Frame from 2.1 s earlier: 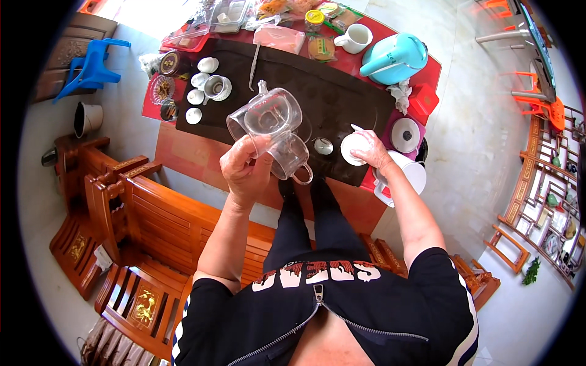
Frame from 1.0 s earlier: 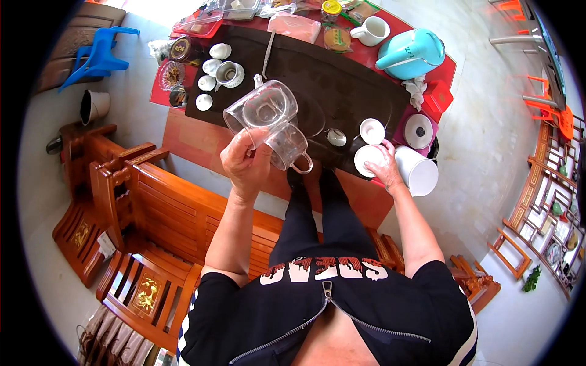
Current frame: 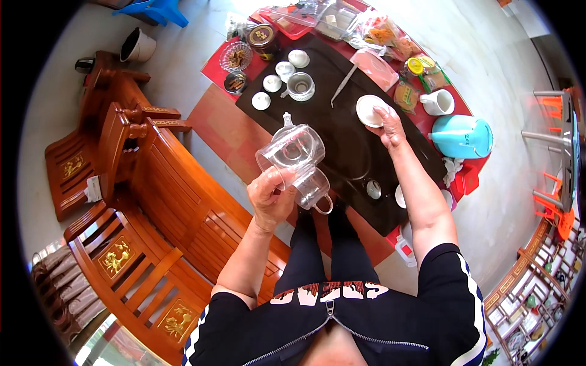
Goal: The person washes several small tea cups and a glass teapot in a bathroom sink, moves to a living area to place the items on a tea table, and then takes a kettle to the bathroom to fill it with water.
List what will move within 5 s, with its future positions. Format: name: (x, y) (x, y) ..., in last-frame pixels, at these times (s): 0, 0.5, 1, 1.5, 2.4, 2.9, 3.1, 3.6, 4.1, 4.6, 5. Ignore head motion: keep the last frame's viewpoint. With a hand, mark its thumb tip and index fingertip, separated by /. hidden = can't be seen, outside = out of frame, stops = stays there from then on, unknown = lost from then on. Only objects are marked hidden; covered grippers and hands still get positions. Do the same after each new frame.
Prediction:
pair of clear glass tea pitchers: (297, 164) (296, 160) (297, 123) (297, 119) (292, 125) (343, 123) (352, 104) (355, 80) (347, 80) stops
white porcelain gaiwan bowl with saucer: (372, 111) (333, 67) (330, 66) (328, 67) (323, 68) stops
left hand: (294, 176)/(292, 172) (290, 172)/(290, 169) (290, 134)/(290, 131) (290, 127)/(290, 124) (286, 133)/(285, 131) (340, 127)/(337, 125) (351, 110)/(346, 107) (351, 84)/(348, 81) (334, 79)/(345, 68) (330, 86)/(345, 62) (331, 92)/(339, 61)
right hand: (375, 106)/(376, 102) (333, 60)/(338, 58) (332, 59)/(338, 56) (329, 62)/(341, 56) (334, 151)/(345, 136) (364, 174)/(368, 166) (375, 189)/(378, 182) (375, 207)/(378, 202) (377, 205)/(380, 199) (441, 148)/(442, 151) (457, 128)/(450, 130)

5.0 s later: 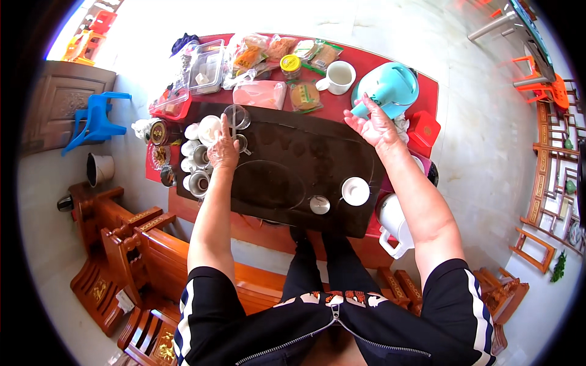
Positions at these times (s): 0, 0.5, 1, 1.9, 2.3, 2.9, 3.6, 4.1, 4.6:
turquoise electric kettle: (385, 91) (389, 86) (424, 117) (463, 289) (482, 267) (520, 179) (513, 72) (494, 6) outside
left hand: (235, 142)/(220, 114) (237, 150)/(212, 129) (276, 215)/(254, 196) (400, 293)/(405, 285) (474, 285)/(461, 279) (521, 199)/(514, 198) (519, 85)/(513, 84) (496, 8)/(493, 16) outside
right hand: (363, 93)/(360, 99) (362, 105)/(370, 103) (393, 166)/(400, 161) (447, 299)/(446, 300) (473, 284)/(465, 282) (510, 211)/(511, 198) (531, 129)/(529, 129) (510, 42)/(507, 44) (496, 15)/(495, 18)

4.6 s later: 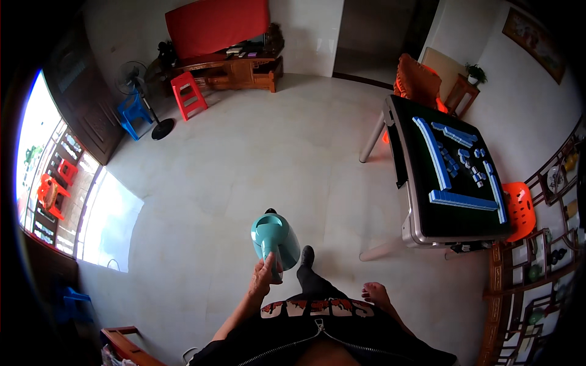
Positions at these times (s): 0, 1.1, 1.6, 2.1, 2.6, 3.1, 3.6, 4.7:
turquoise electric kettle: (275, 241) (338, 69) (351, 46) (369, 36) (381, 32) (393, 35) (403, 36) (415, 36)
left hand: (271, 253)/(278, 266) (335, 73)/(330, 81) (348, 49)/(347, 54) (366, 41)/(365, 44) (378, 37)/(379, 38) (390, 36)/(390, 37) (400, 35)/(400, 37) (414, 37)/(413, 37)
right hand: (366, 282)/(364, 286) (341, 71)/(344, 65) (352, 47)/(354, 43) (371, 35)/(371, 33) (380, 31)/(380, 28) (393, 32)/(393, 31) (409, 42)/(409, 42) (422, 49)/(422, 49)

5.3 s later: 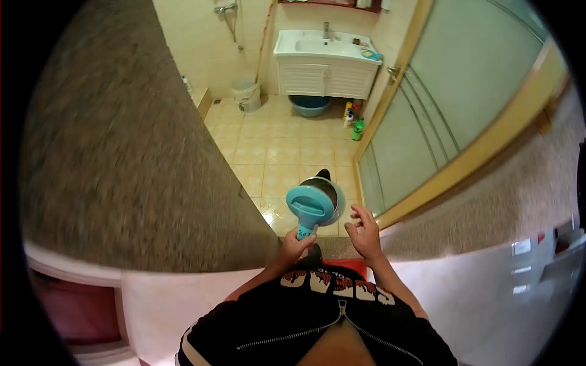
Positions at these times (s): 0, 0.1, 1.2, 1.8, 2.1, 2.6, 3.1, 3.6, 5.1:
turquoise electric kettle: (316, 202) (316, 190) (255, 76) (236, 68) (237, 65) stops
left hand: (314, 233)/(313, 233) (316, 221)/(314, 221) (255, 95)/(252, 96) (236, 75)/(236, 77) (235, 70)/(235, 72) (234, 69)/(235, 69) stops
right hand: (347, 223)/(354, 207) (343, 206)/(349, 186) (257, 76)/(250, 70) (243, 54)/(241, 56) (242, 49)/(242, 49) stops

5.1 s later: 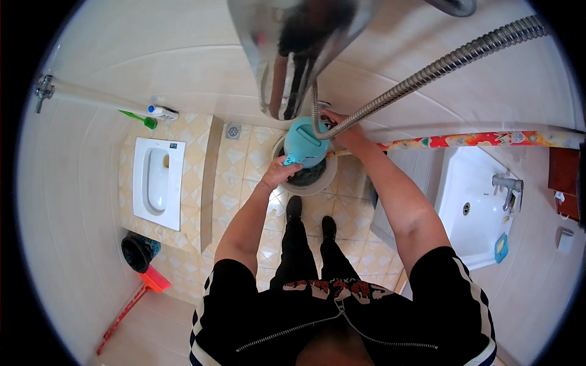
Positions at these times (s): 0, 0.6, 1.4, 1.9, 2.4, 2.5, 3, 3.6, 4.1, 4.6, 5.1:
turquoise electric kettle: (307, 142) (305, 144) (304, 146) (288, 166) (322, 234) (332, 247) (384, 330) outside outside outside outside
left hand: (301, 164)/(297, 166) (302, 166)/(298, 167) (301, 167)/(299, 168) (284, 191)/(280, 189) (301, 250)/(298, 242) (312, 262)/(310, 254) (372, 332)/(372, 326) outside/(388, 363) outside outside outside
right hand: (329, 124)/(322, 112) (327, 125)/(327, 109) (327, 126)/(331, 111) (312, 126)/(323, 114) (345, 254)/(346, 250) (357, 274)/(359, 270) (369, 351)/(373, 350) outside outside outside outside

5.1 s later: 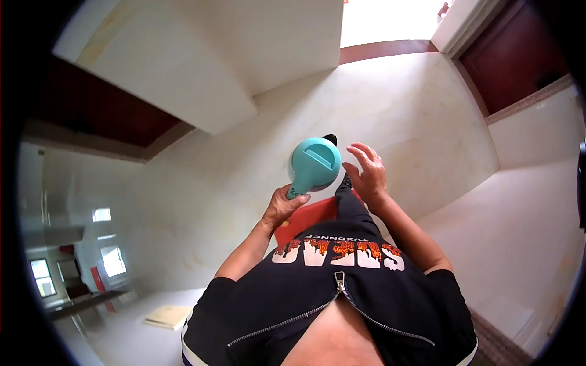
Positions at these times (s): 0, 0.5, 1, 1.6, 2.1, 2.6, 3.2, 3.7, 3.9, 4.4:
turquoise electric kettle: (315, 164) (352, 121) (382, 70) (374, 9) outside outside outside outside outside outside
left hand: (307, 194)/(307, 190) (338, 143)/(335, 143) (375, 81)/(369, 88) (374, 14)/(371, 19) outside outside outside outside outside outside
right hand: (349, 161)/(351, 146) (359, 111)/(360, 102) (426, 70)/(422, 75) (428, 111)/(429, 113) (406, 35)/(406, 38) (411, 15)/(412, 18) outside outside outside outside

